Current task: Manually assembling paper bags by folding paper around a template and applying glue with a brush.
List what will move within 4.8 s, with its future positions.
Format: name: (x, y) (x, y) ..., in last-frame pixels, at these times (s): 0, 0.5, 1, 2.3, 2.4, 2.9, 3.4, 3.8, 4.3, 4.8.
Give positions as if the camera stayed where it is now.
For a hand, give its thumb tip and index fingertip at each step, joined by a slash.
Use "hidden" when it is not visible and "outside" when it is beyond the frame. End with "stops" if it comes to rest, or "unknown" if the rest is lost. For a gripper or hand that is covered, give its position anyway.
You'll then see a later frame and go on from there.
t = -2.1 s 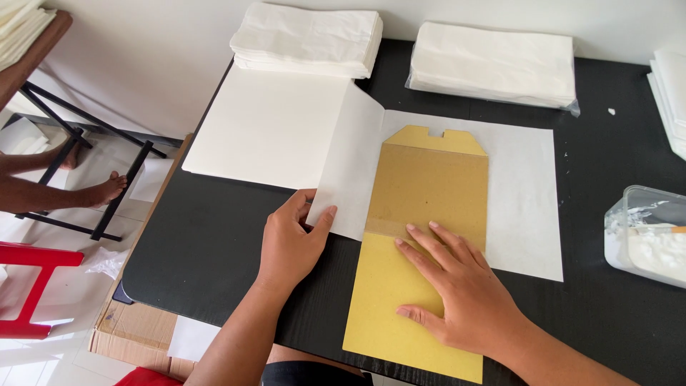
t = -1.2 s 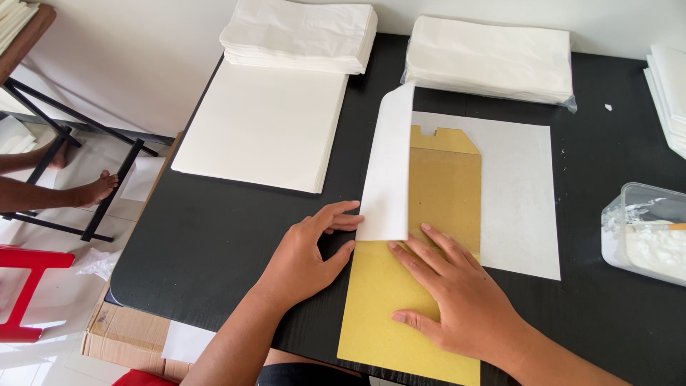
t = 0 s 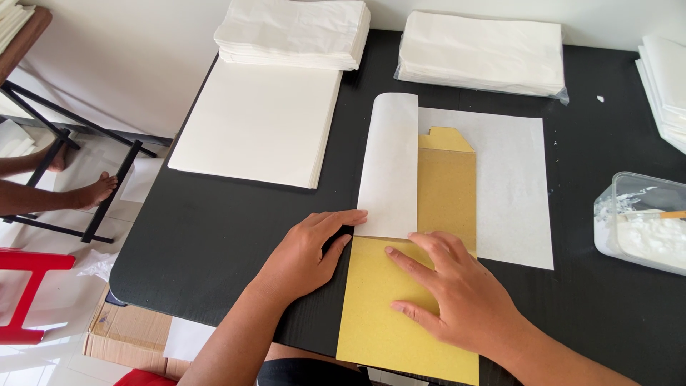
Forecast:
left hand: (344, 238)/(365, 217) (347, 237)/(369, 221) (347, 236)/(372, 224) (389, 212)/(386, 169) (390, 212)/(388, 169) (397, 218)/(396, 171) (401, 217)/(401, 169) (411, 161)/(401, 118) (419, 112)/(408, 83) (378, 224)/(373, 189)
right hand: (397, 304)/(390, 251) (397, 299)/(389, 249) (398, 304)/(388, 257) (395, 295)/(400, 237) stops

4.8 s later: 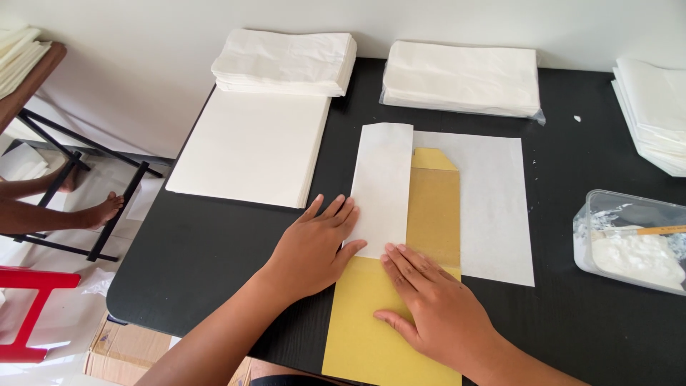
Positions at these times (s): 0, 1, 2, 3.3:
left hand: (361, 240)/(358, 206) (386, 135)/(383, 109) (401, 291)/(399, 222) (400, 280)/(396, 214)
right hand: (376, 314)/(383, 255) (377, 315)/(383, 254) (376, 312)/(409, 234) (378, 310)/(399, 242)

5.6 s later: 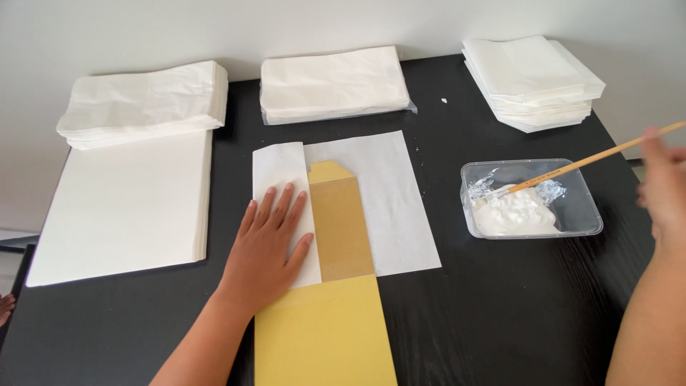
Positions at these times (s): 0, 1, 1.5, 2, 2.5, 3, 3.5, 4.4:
wooden glue brush: (590, 161) (663, 146) (626, 140) (624, 139) (597, 141) (585, 143) (603, 147) (535, 121)
right hand: (630, 136)/(632, 155) (650, 140)/(643, 146) (613, 136)/(606, 145) (603, 138)/(599, 143) (594, 131)/(586, 143) (588, 129)/(581, 144) (627, 122)/(608, 132) (546, 106)/(552, 105)

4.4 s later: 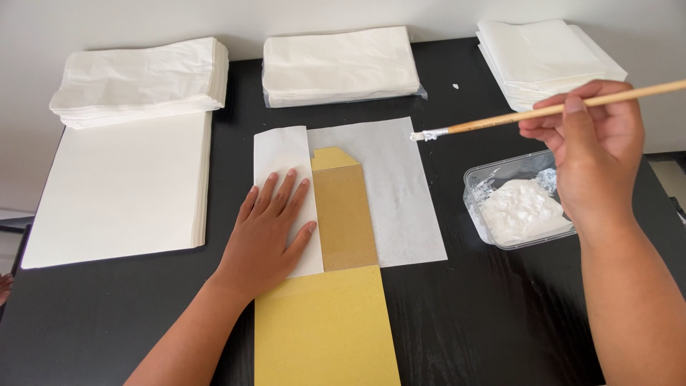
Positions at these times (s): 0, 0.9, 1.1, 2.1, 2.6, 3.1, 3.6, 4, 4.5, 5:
wooden glue brush: (552, 110) (527, 113) (526, 111) (526, 120) (498, 133) (503, 136) (501, 134) (494, 133) (495, 133) (503, 130)
left hand: (310, 224)/(306, 179) (368, 207)/(351, 175) (390, 207)/(374, 173) (398, 184)/(399, 147) stops
right hand: (569, 95)/(576, 94) (560, 95)/(563, 97) (559, 94)/(564, 96) (503, 116)/(508, 114) (478, 130)/(478, 125) (481, 131)/(482, 128) (483, 130)/(481, 128) (479, 130)/(474, 127) (480, 129)/(475, 126) (485, 126)/(485, 126)

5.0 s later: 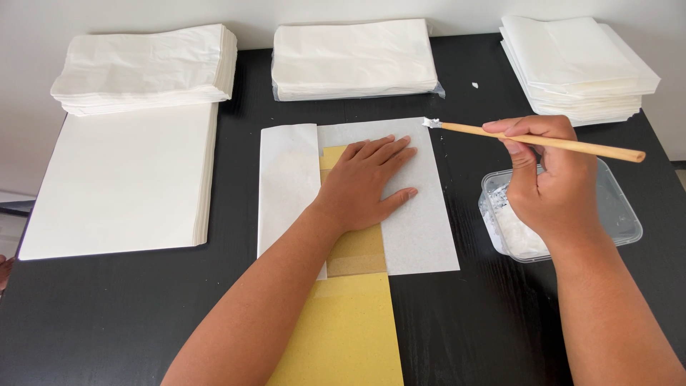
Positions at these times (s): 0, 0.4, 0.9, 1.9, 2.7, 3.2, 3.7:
wooden glue brush: (534, 139) (545, 141) (558, 137) (515, 144) (525, 147) (528, 154) (529, 161)
right hand: (514, 134)/(513, 134) (519, 136)/(522, 136) (534, 132)/(544, 134) (505, 142)/(495, 140) (508, 145)/(503, 141) (510, 153)/(503, 148) (516, 163)/(503, 156)

